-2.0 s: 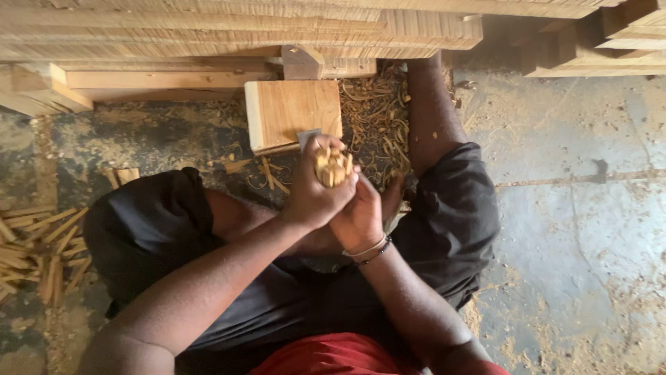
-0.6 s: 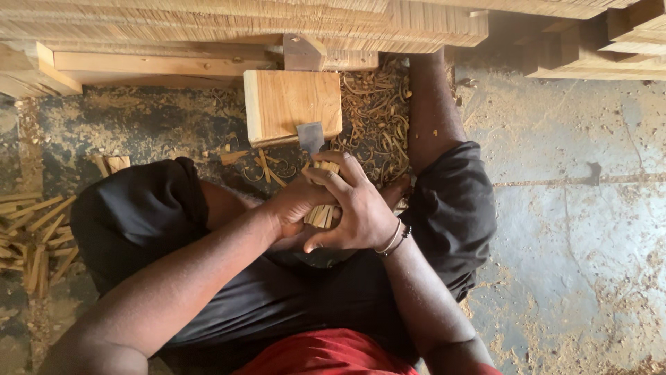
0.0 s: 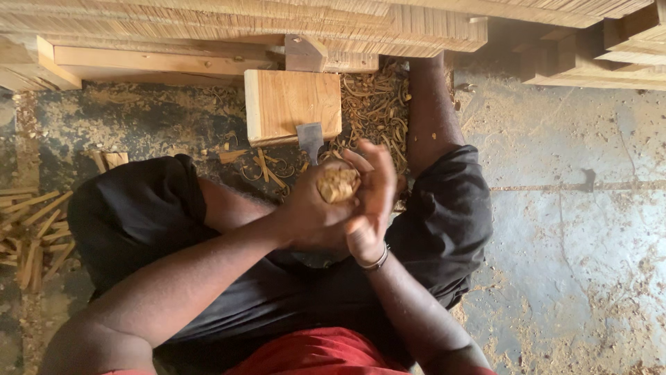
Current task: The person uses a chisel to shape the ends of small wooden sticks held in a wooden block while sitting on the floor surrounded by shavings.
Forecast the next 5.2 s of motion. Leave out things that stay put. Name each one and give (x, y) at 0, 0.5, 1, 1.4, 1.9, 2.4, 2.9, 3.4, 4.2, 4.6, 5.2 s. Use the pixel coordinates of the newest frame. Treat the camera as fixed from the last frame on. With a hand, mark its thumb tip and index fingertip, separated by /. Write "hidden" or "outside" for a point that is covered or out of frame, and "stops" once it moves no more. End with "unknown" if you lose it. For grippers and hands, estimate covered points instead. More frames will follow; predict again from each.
bundle of thin wooden sticks: (338, 184) (351, 213) (317, 163) (326, 206) (322, 215) (314, 173) (316, 176) (324, 169) (328, 173) (327, 170) (322, 171)
small bunch of wooden sticks: hidden hidden hidden hidden hidden hidden (374, 161) (362, 169) (369, 170) stops
left hand: (350, 208)/(352, 184) (356, 225)/(359, 197) (344, 176)/(338, 172) (348, 204)/(353, 188) (348, 213)/(354, 203) (330, 175)/(331, 162) (336, 180)/(334, 165) (343, 182)/(340, 166) (345, 180)/(343, 167) (343, 181)/(348, 169) (340, 178)/(338, 167)
right hand: (356, 227)/(379, 150) (362, 181)/(344, 177) (343, 184)/(330, 165) (303, 237)/(323, 164) (304, 244)/(305, 173) (350, 169)/(353, 162) (370, 163)/(366, 160) (348, 165)/(348, 168) (352, 164)/(351, 167) (366, 157)/(356, 158) (359, 158)/(359, 160)

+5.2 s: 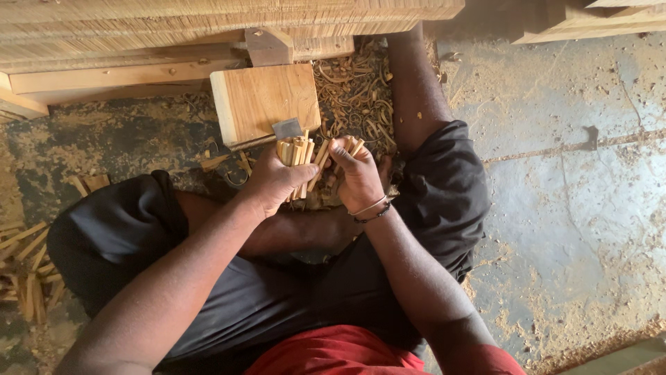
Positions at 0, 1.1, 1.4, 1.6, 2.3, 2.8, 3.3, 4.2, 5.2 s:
bundle of thin wooden sticks: (297, 164) (288, 156) (288, 155) (286, 155) (293, 158) (301, 164) (297, 163) (291, 163) (291, 159)
small bunch of wooden sticks: (350, 152) (328, 185) (337, 170) (334, 168) (334, 172) (344, 170) stops
left hand: (315, 168)/(313, 156) (307, 159)/(303, 144) (307, 162)/(305, 153) (307, 160)/(302, 148) (317, 165)/(315, 155) (324, 171)/(312, 160) (318, 167)/(311, 157) stops
right hand: (335, 144)/(335, 147) (329, 164)/(319, 178) (355, 148)/(332, 146) (335, 159)/(325, 141) (339, 156)/(326, 147) (346, 147)/(334, 149) (339, 149)/(331, 154) (344, 144)/(335, 149) (336, 145)/(329, 152)

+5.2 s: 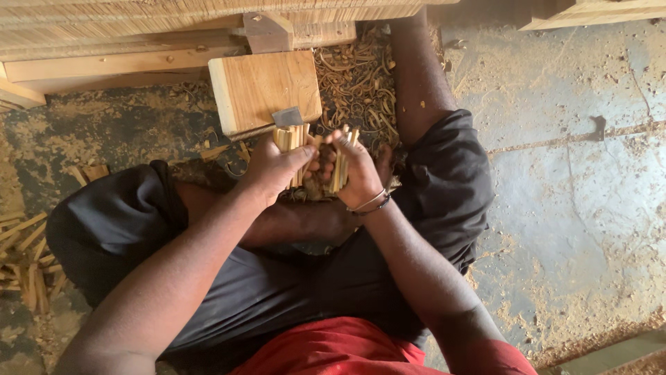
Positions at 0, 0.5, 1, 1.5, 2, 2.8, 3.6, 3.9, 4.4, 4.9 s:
right hand: (338, 134)/(331, 142) (347, 128)/(337, 134) (357, 126)/(347, 135) (351, 131)/(345, 135) (343, 132)/(337, 132) (336, 135)/(327, 136) (325, 139)/(318, 136) (321, 143)/(316, 138) (344, 129)/(340, 130) (329, 137)/(319, 139)

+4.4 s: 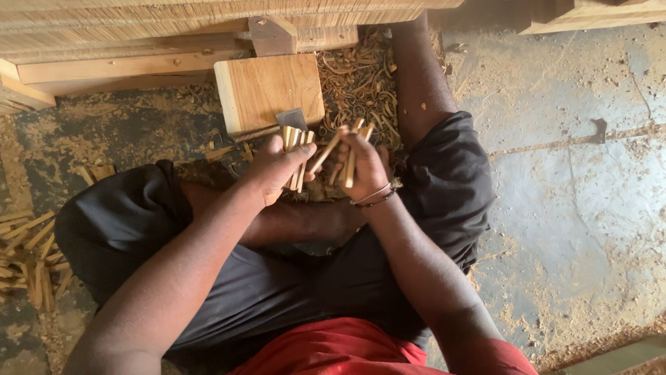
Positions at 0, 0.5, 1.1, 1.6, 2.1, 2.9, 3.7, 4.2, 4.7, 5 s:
small bunch of wooden sticks: (350, 154) (337, 161) (341, 159) (346, 154) (350, 151) (343, 155) (340, 158) (339, 158) (347, 154) (333, 160)
left hand: (311, 146)/(301, 145) (323, 152)/(318, 150) (316, 150)/(313, 147) (314, 146)/(308, 143) (314, 142)/(310, 140) (309, 143)/(308, 142) (313, 143)/(309, 145) (318, 148)/(317, 145) (311, 140)/(307, 140) (313, 141)/(311, 143)
right hand: (345, 132)/(341, 133) (330, 140)/(320, 142) (328, 140)/(326, 143) (344, 130)/(336, 132) (354, 130)/(346, 129) (334, 136)/(329, 135) (331, 138)/(327, 137) (331, 137)/(326, 138) (344, 130)/(336, 134) (326, 143)/(319, 142)

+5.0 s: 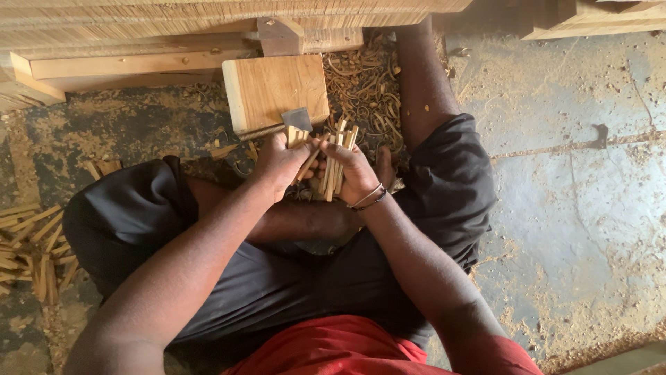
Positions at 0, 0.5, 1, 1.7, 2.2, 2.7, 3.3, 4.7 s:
bundle of thin wooden sticks: (298, 142) (302, 141) (295, 134) (353, 153) (331, 165) (338, 161) (324, 178) (306, 151)
small bunch of wooden sticks: (336, 160) (339, 159) (351, 156) hidden hidden hidden hidden hidden
left hand: (316, 142)/(315, 143) (309, 145)/(312, 140) (308, 132)/(312, 138) (299, 143)/(310, 140) (316, 137)/(312, 138) (299, 126)/(299, 130) (301, 139)/(317, 148) (325, 143)/(313, 124)
right hand: (329, 144)/(322, 143) (331, 141)/(324, 137) (350, 132)/(342, 132) (356, 133)/(348, 127) (322, 146)/(315, 142) (339, 138)/(331, 133) (316, 155)/(312, 150) (332, 171)/(340, 119)

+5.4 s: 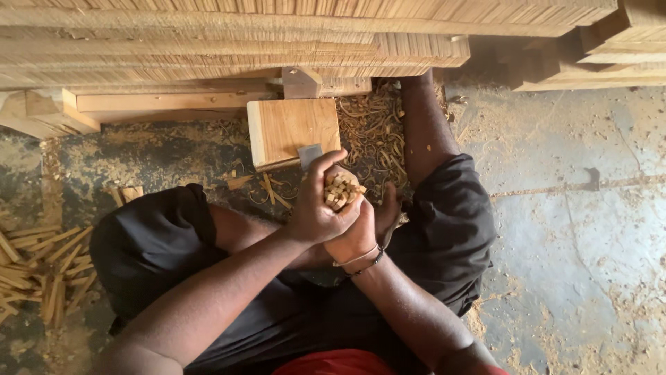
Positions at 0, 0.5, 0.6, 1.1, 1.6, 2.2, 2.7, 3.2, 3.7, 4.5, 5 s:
bundle of thin wooden sticks: (341, 193) (334, 205) (327, 211) (318, 213) (339, 191) (352, 198) (342, 194) (336, 224) (342, 182) (340, 199) (341, 197)
left hand: (361, 195)/(344, 152) (340, 225)/(343, 198) (335, 229)/(338, 207) (325, 234)/(331, 218) (351, 208)/(348, 190) (363, 209)/(356, 180) (355, 215)/(351, 191) (360, 233)/(361, 223) (356, 193)/(352, 171) (354, 201)/(347, 180) (353, 205)/(346, 185)
right hand: (359, 187)/(332, 174) (368, 173)/(345, 148) (346, 192)/(320, 163) (318, 208)/(294, 168) (379, 165)/(347, 152) (381, 169)/(330, 155) (410, 177)/(354, 135) (362, 183)/(304, 171) (374, 155)/(338, 164) (346, 201)/(319, 170) (346, 205)/(326, 183)

